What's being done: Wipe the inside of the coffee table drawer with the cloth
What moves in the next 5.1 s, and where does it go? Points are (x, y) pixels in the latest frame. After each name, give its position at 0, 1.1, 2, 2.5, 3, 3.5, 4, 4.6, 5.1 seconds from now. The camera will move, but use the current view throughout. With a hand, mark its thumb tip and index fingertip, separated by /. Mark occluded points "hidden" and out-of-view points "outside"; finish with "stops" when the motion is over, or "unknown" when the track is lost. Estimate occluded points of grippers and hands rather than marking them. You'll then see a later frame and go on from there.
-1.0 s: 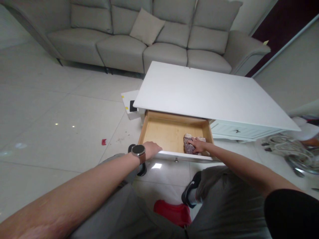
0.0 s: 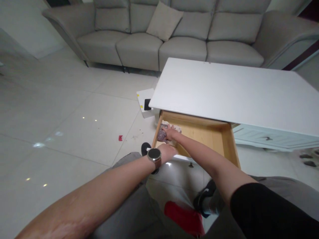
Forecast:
mottled purple-gray cloth: (167, 133) (212, 144) (200, 147) (174, 140) (167, 136) (173, 125) (191, 132) (212, 141) (210, 149)
right hand: (164, 140)/(161, 129) (211, 152)/(206, 136) (200, 157)/(192, 144) (175, 150)/(167, 139) (164, 142)/(160, 135) (173, 130)/(170, 123) unknown

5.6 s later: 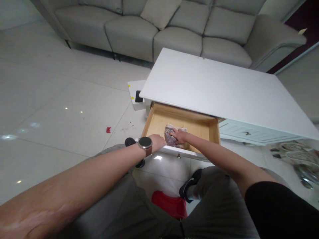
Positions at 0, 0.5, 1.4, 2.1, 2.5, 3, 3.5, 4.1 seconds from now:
mottled purple-gray cloth: (174, 135) (157, 130) (194, 126) (200, 136) (200, 143) (174, 136) (158, 128) (162, 120)
right hand: (175, 145)/(169, 135) (154, 138)/(150, 132) (193, 131)/(190, 122) (201, 143)/(194, 132) (201, 150)/(193, 141) (174, 143)/(167, 136) (156, 135)/(151, 128) (162, 126)/(158, 119)

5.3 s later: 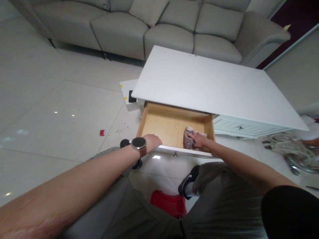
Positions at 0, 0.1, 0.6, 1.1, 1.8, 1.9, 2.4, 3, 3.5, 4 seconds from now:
mottled purple-gray cloth: (193, 139) (189, 138) (154, 127) (157, 119) (196, 127) stops
right hand: (193, 147)/(187, 136) (189, 146)/(182, 135) (153, 136)/(148, 127) (157, 122)/(153, 118) (195, 134)/(192, 124) stops

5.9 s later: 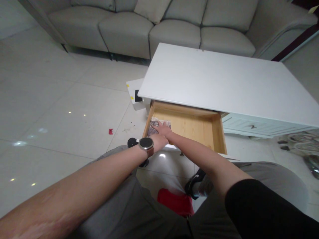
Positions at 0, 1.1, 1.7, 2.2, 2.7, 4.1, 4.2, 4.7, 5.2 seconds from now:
mottled purple-gray cloth: (159, 127) (202, 125) (203, 139) (189, 137) (168, 131) (189, 122) (200, 125) (202, 126) (202, 126)
right hand: (155, 133)/(152, 128) (202, 133)/(198, 122) (203, 148)/(195, 137) (189, 145)/(181, 134) (168, 140)/(160, 130) (186, 126)/(185, 120) (196, 129)/(194, 121) (201, 131)/(196, 122) (201, 130)/(197, 121)

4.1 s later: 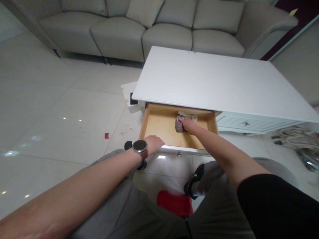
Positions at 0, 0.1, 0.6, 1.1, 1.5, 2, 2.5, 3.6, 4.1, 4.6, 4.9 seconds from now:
mottled purple-gray cloth: (185, 122) (195, 124) (198, 125) stops
right hand: (182, 126)/(180, 120) (192, 129)/(190, 121) (197, 130)/(192, 122) stops

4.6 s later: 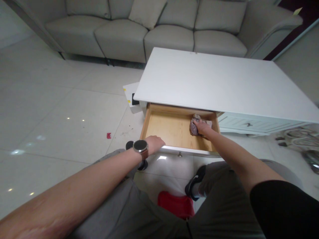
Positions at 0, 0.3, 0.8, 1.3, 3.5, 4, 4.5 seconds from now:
right hand: (198, 130)/(194, 121) (198, 130)/(194, 121) (198, 130)/(194, 121) (199, 129)/(194, 122) (206, 134)/(196, 127) unknown

